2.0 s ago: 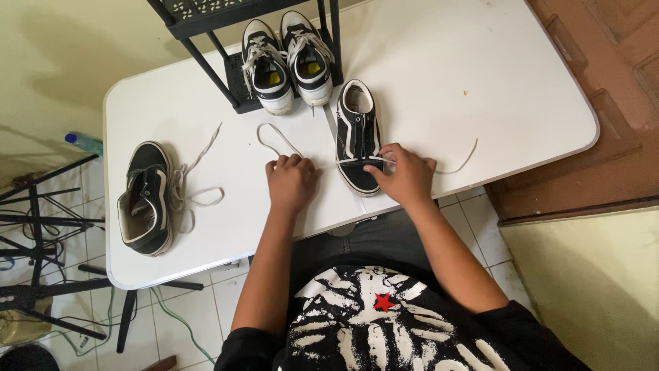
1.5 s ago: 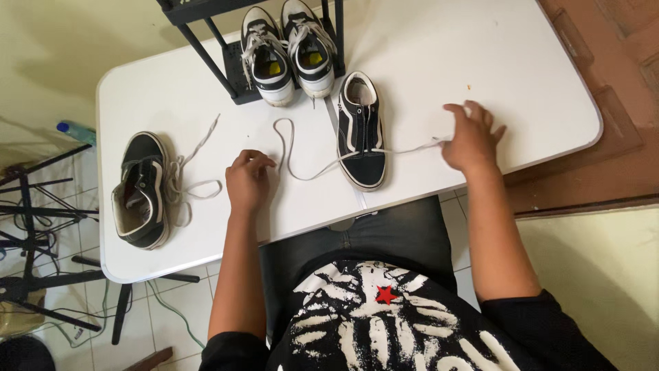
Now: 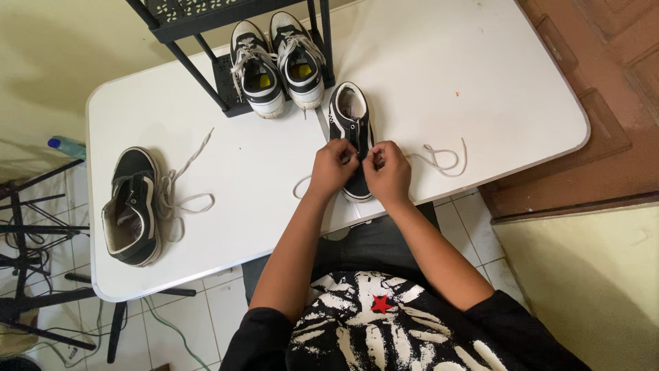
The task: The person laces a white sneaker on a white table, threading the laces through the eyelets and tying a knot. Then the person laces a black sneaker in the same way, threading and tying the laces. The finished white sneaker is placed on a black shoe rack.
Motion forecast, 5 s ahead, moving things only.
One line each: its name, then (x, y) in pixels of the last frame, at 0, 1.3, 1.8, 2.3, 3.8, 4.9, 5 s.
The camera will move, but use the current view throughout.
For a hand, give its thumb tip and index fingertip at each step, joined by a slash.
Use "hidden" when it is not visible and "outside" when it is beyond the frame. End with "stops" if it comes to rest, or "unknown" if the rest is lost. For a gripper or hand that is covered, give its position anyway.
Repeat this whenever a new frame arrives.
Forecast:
right hand: (367, 153)/(375, 150) (365, 163)/(369, 160) (408, 127)/(406, 125) (372, 167)/(379, 163) (375, 157)/(376, 143) (367, 158)/(369, 150) (368, 159)/(371, 152)

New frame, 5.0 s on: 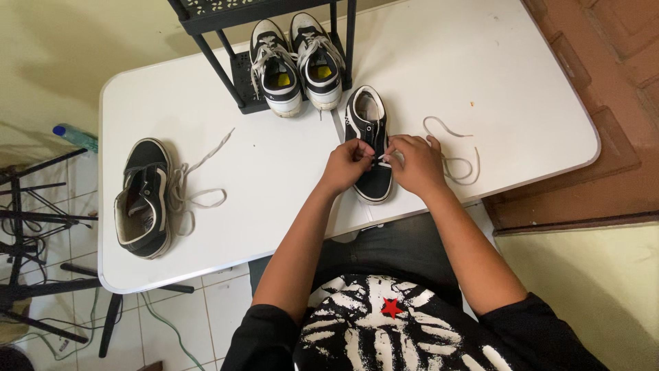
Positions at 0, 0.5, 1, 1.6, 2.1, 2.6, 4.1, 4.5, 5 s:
white shoelace: (383, 161) (382, 159) (384, 158) (387, 160) (383, 161) (386, 158) (414, 159) (407, 160) (426, 166)
left hand: (371, 159)/(371, 154) (365, 168)/(367, 157) (369, 169)/(365, 160) (371, 163)/(367, 160) (369, 162)/(368, 159) (372, 163)/(367, 159) (386, 159)/(391, 169) (323, 116)/(326, 143) (386, 149)/(383, 167)
right hand: (387, 159)/(390, 152) (402, 145)/(405, 142) (390, 160)/(390, 148) (402, 151)/(405, 145) (389, 160)/(387, 161) (391, 147)/(391, 152) (480, 125)/(477, 120) (484, 147)/(475, 149) (380, 175)/(397, 137)

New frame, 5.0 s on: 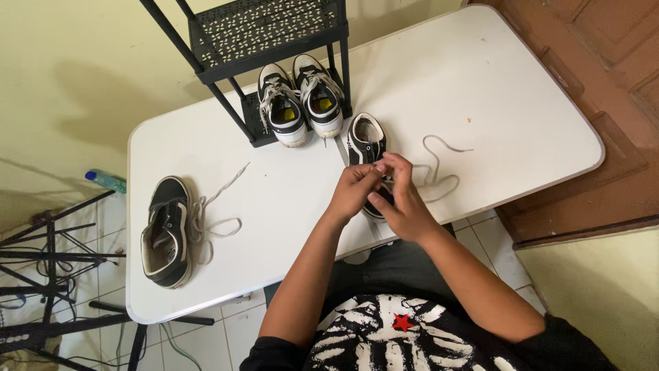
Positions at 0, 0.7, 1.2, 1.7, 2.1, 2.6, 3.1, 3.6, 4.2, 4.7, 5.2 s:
white shoelace: (417, 181) (391, 174) (423, 174) (424, 175) (426, 175) (423, 177) (423, 176) (423, 177) (378, 178) (378, 179) (363, 184)
left hand: (380, 168)/(379, 185) (373, 193)/(369, 186) (361, 185)/(368, 164) (364, 192)/(374, 170) (366, 191)/(376, 172) (366, 191)/(374, 170) (367, 177)/(367, 170) (360, 173)/(358, 170) (361, 175)/(349, 165) (365, 182)/(359, 182) (344, 180)/(339, 180)
right hand: (373, 192)/(387, 156) (381, 191)/(384, 192) (375, 169)/(379, 172) (389, 162)/(386, 165) (381, 166)/(383, 165) (381, 165)/(381, 163) (380, 166)/(380, 165) (374, 177)/(371, 173) stops

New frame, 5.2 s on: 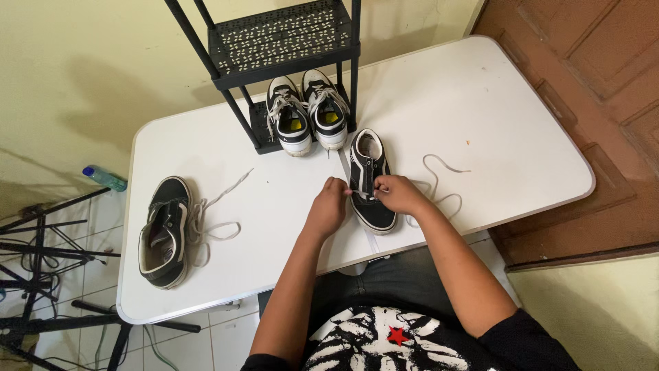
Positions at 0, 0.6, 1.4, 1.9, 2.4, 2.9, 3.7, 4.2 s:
left hand: (348, 190)/(343, 189) (282, 168)/(287, 177) (366, 196)/(363, 188) (332, 205)/(328, 199) (352, 194)/(350, 192) (340, 195)/(335, 179) (360, 189)/(353, 190) (360, 187)/(358, 189)
right hand: (375, 194)/(375, 190) (373, 193)/(373, 190) (376, 193)/(376, 189) (378, 188)/(380, 183) (393, 191)/(395, 178) (387, 182)/(397, 187) (383, 180)/(392, 188) (384, 180)/(393, 194)

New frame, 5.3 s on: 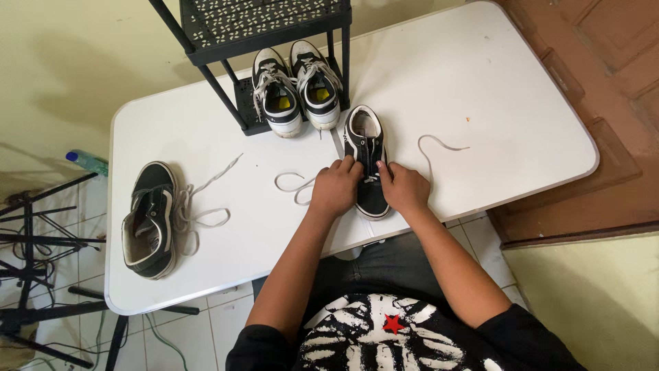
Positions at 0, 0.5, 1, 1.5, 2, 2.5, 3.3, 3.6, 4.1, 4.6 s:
left hand: (358, 178)/(357, 174) (360, 167)/(356, 170) (363, 163)/(355, 175) (360, 166)/(358, 171) (364, 177)/(356, 178) (354, 164)/(349, 178) (351, 165)/(345, 181) (348, 174)/(339, 185) (345, 166)/(331, 182) (338, 197)/(330, 201)
right hand: (379, 164)/(390, 181) (373, 170)/(382, 168) (373, 176)/(377, 174) (375, 167)/(376, 172) (374, 180)/(375, 179) (400, 165)/(403, 161) (380, 174)/(393, 181) (382, 174)/(393, 186) (395, 164)/(404, 176) (396, 157)/(400, 159)

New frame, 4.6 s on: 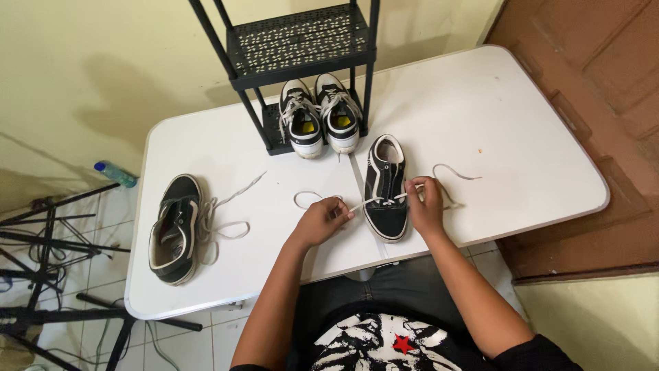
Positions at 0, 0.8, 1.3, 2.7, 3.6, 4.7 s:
white shoelace: (383, 201) (380, 197) (373, 199) (390, 197) (389, 197) (401, 194)
left hand: (350, 216)/(342, 220) (316, 206)/(317, 187) (304, 196)/(312, 175) (384, 192)/(384, 190) (386, 194)/(386, 185) (386, 194)/(382, 192)
right hand: (407, 182)/(411, 184) (318, 242)/(318, 215) (381, 190)/(377, 185) (397, 182)/(395, 190) (393, 195)/(394, 195) (434, 187)/(441, 185)

